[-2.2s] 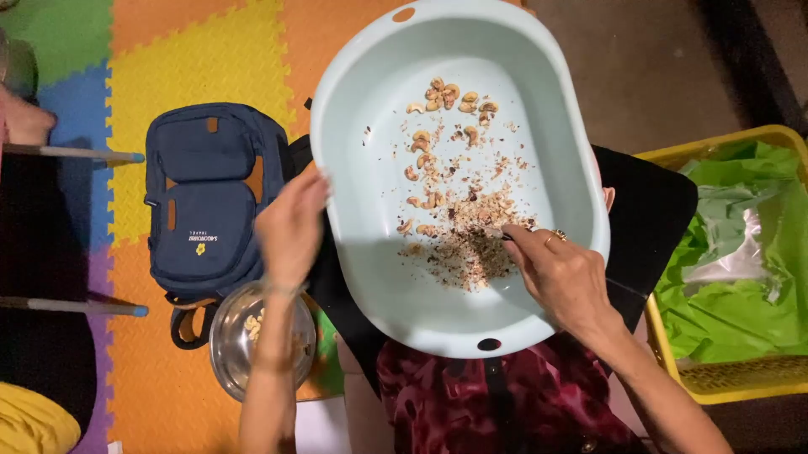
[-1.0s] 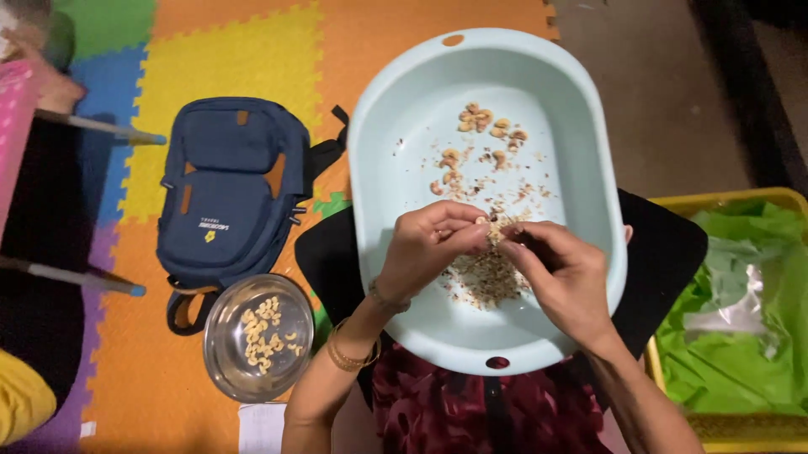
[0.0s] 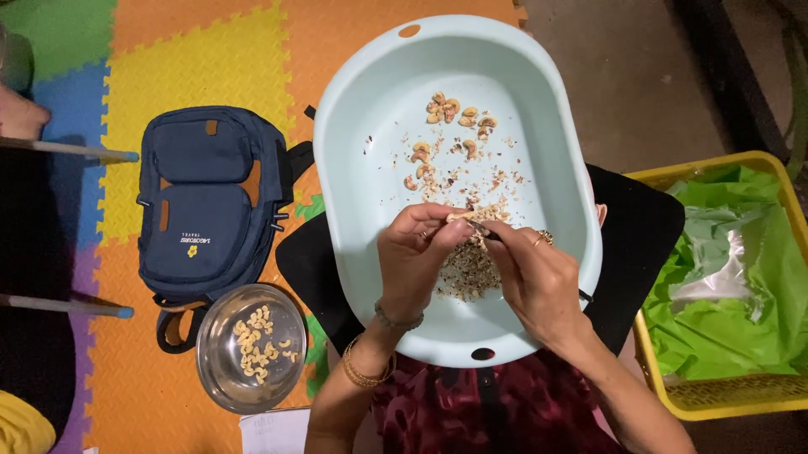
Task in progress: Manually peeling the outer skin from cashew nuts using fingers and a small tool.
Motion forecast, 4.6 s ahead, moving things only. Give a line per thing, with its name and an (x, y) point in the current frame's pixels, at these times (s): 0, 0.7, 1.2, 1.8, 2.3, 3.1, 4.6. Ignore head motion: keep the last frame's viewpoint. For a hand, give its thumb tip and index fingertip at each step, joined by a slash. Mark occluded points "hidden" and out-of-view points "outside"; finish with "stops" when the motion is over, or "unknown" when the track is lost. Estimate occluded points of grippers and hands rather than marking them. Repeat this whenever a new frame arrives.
small peeling knife: (489, 232) (492, 227) (492, 229) (512, 219) (524, 221) (528, 245) (520, 247)
cashew nut: (457, 218) (466, 220) (464, 222) (484, 224) (496, 242) (510, 223) (503, 231)
left hand: (461, 224)/(454, 214) (476, 227)/(463, 215) (472, 228)/(458, 216) (480, 232)/(471, 221) (496, 277)/(493, 233) (506, 242)/(506, 215) (494, 249)/(496, 229)
right hand: (493, 240)/(481, 224) (500, 234)/(493, 223) (501, 236)/(494, 226) (503, 227)/(497, 213) (502, 235)/(498, 226) (532, 252)/(528, 237) (529, 254)/(525, 241)

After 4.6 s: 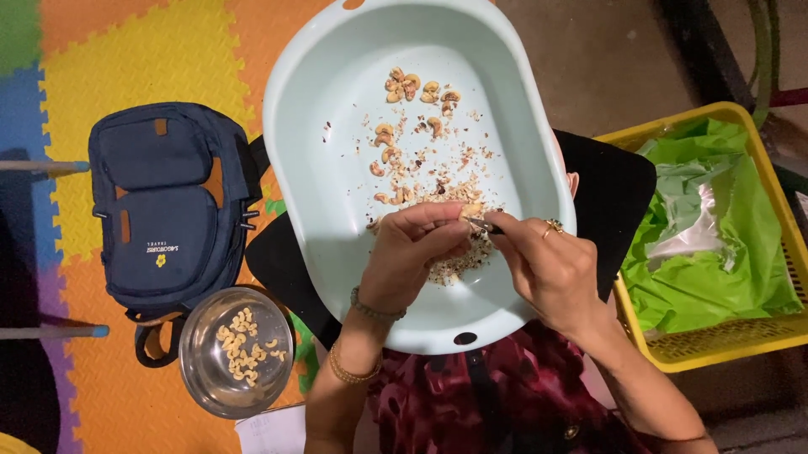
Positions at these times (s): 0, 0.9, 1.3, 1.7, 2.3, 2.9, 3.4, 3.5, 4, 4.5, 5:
small peeling knife: (489, 227) (484, 233) (489, 217) (499, 222) (495, 222) (486, 222) (492, 187) (499, 188) (496, 193) (493, 211) (471, 228)
cashew nut: (471, 212) (466, 217) (465, 222) (247, 284) hidden hidden hidden hidden hidden hidden hidden
cashew nut: hidden hidden hidden hidden hidden (397, 78) (473, 185) (474, 193) (469, 217) (455, 224) (448, 223)
left hand: (462, 231)/(464, 210) (461, 239)/(459, 214) (458, 243)/(455, 221) (254, 299)/(240, 285) (188, 263)/(205, 251) (402, 100)/(401, 88) (462, 197)/(466, 184) (461, 208)/(468, 192) (465, 232)/(468, 202) (456, 242)/(454, 207) (453, 242)/(449, 206)
right hand: (498, 234)/(493, 221) (492, 241)/(486, 230) (505, 218)/(501, 212) (505, 231)/(504, 215) (498, 230)/(495, 220) (495, 234)/(492, 220) (474, 194)/(471, 171) (482, 196)/(476, 175) (479, 210)/(473, 198) (476, 216)/(468, 201) (474, 237)/(464, 221)

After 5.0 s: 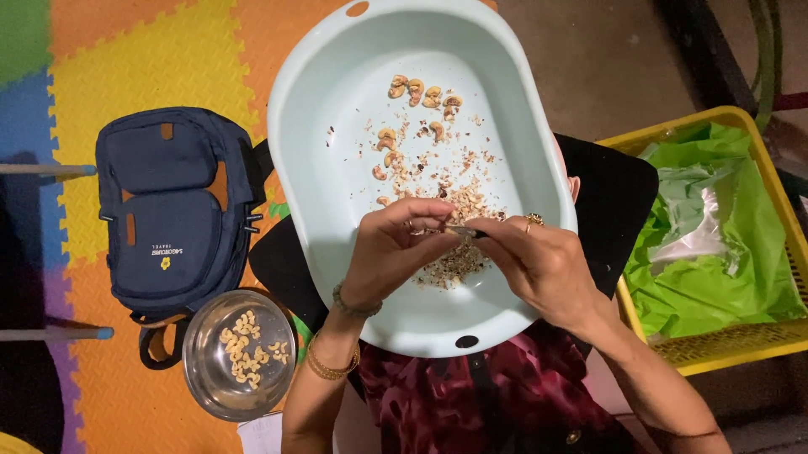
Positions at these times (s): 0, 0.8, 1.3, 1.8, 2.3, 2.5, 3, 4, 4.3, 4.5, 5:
small peeling knife: (472, 232) (487, 227) (485, 233) (509, 229) (511, 216) (515, 222) (492, 239) (495, 233) (492, 233) (490, 232) (491, 216)
cashew nut: (449, 227) (457, 222) (458, 218) (466, 220) (481, 224) (476, 222) (477, 224) (471, 220) (474, 218) (471, 220) (471, 227)
left hand: (454, 246)/(451, 210) (459, 239)/(459, 212) (454, 235)/(454, 217) (464, 237)/(463, 220) (482, 243)/(482, 208) (472, 245)/(471, 209) (474, 248)/(472, 215) (474, 243)/(466, 209) (473, 243)/(466, 211) (473, 242)/(465, 212) (480, 245)/(469, 216)
right hand: (476, 241)/(465, 225) (499, 233)/(487, 224) (495, 238)/(486, 229) (497, 233)/(491, 220) (489, 218)/(481, 209) (505, 222)/(493, 215) (499, 249)/(488, 238) (502, 241)/(490, 232) (504, 242)/(495, 231) (500, 240)/(494, 229) (499, 223)/(497, 216)

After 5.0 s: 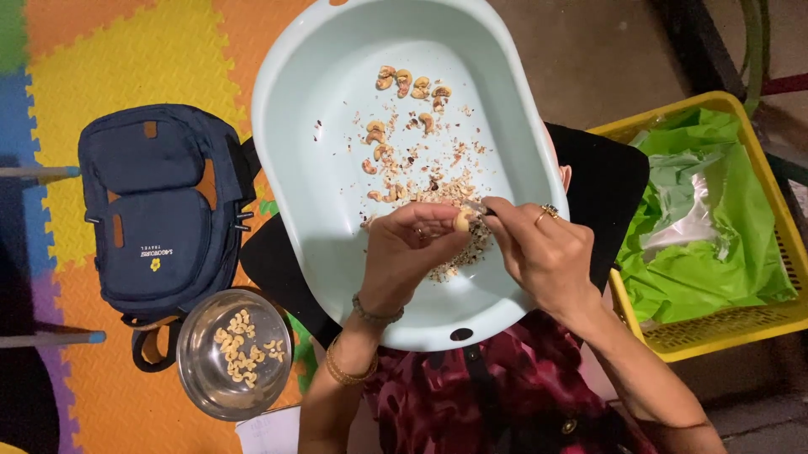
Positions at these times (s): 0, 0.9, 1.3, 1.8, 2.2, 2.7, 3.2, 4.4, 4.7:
small peeling knife: (482, 209) (479, 222) (492, 220) (501, 193) (474, 228) (486, 212) (511, 217) (521, 219) (523, 212)
left hand: (472, 239)/(460, 209) (462, 231)/(457, 202) (466, 234)/(458, 203) (439, 227)/(456, 209) (448, 225)/(452, 197) (454, 230)/(455, 205) (290, 298)/(286, 263) (460, 188)/(467, 185) (467, 191)/(473, 188)
right hand: (490, 216)/(489, 209) (487, 230)/(479, 218) (495, 226)/(481, 220) (504, 212)/(482, 203) (488, 236)/(473, 222) (494, 224)/(482, 214) (519, 230)/(504, 212) (530, 227)/(516, 215) (528, 220)/(515, 209)

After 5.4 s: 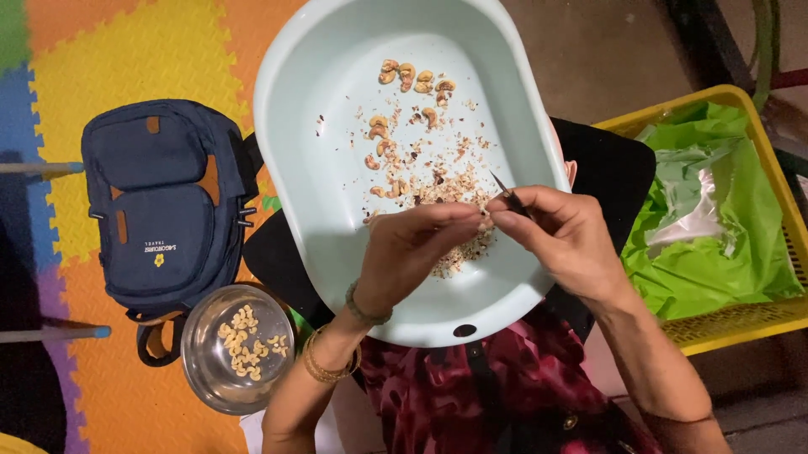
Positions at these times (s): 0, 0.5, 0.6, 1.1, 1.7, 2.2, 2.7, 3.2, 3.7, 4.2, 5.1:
small peeling knife: (511, 199) (528, 192) (533, 188) (507, 211) (493, 223) (490, 222) (489, 216) (484, 212) (471, 205) (472, 213) (486, 191)
small cashew piece: (485, 218) (492, 209) (494, 204) (468, 202) (466, 200) (469, 206) (468, 204) (462, 202) (455, 204) (450, 209) (468, 219)
left hand: (471, 229)/(477, 211) (487, 227)/(486, 201) (494, 218)/(491, 193) (460, 204)/(466, 187) (455, 209)/(460, 189) (460, 216)/(463, 196) (459, 214)/(459, 185) (461, 213)/(457, 190) (447, 208)/(440, 189) (444, 213)/(432, 188) (460, 226)/(437, 208)
right hand: (496, 214)/(489, 204) (501, 205)/(504, 193) (507, 200)/(509, 190) (510, 217)/(492, 199) (505, 229)/(494, 215) (501, 226)/(491, 216) (499, 219)/(489, 210) (497, 214)/(489, 204) (483, 210)/(477, 204) (487, 222)/(481, 214) (493, 199)/(492, 192)

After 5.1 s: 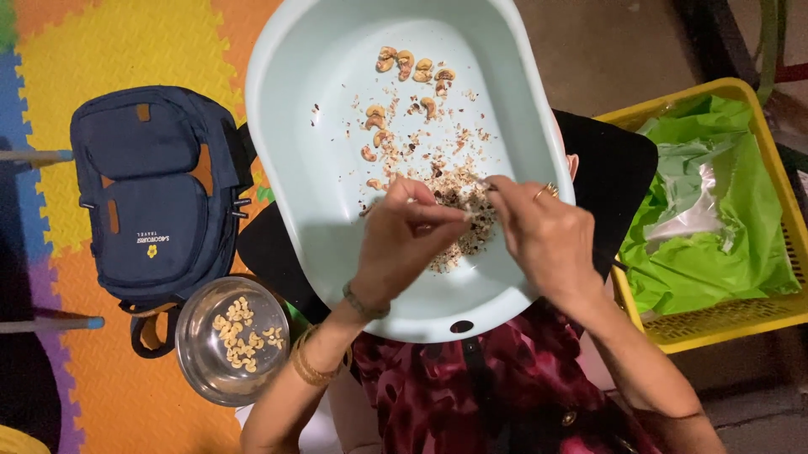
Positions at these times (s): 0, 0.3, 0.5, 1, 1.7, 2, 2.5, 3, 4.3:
small peeling knife: (487, 187) (489, 196) (487, 204) (474, 217) (479, 194) (475, 217) (475, 219) (472, 211) (509, 200)
small cashew piece: (468, 216) (458, 210) (450, 215) (458, 209) (467, 221) (456, 212) (456, 210) (460, 213) hidden
left hand: (460, 222)/(437, 203) (455, 219)/(441, 195) (452, 230)/(449, 199) (451, 216)/(432, 185) (467, 231)/(435, 207) (455, 221)/(422, 200) (450, 217)/(416, 198) (453, 222)/(422, 204) (385, 194)/(383, 215)
right hand: (495, 195)/(494, 188) (500, 201)/(486, 197) (493, 211)/(479, 200) (486, 224)/(479, 209) (489, 205)/(484, 195) (486, 226)/(478, 216) (488, 225)/(480, 220) (489, 219)/(482, 211) (519, 216)/(513, 198)

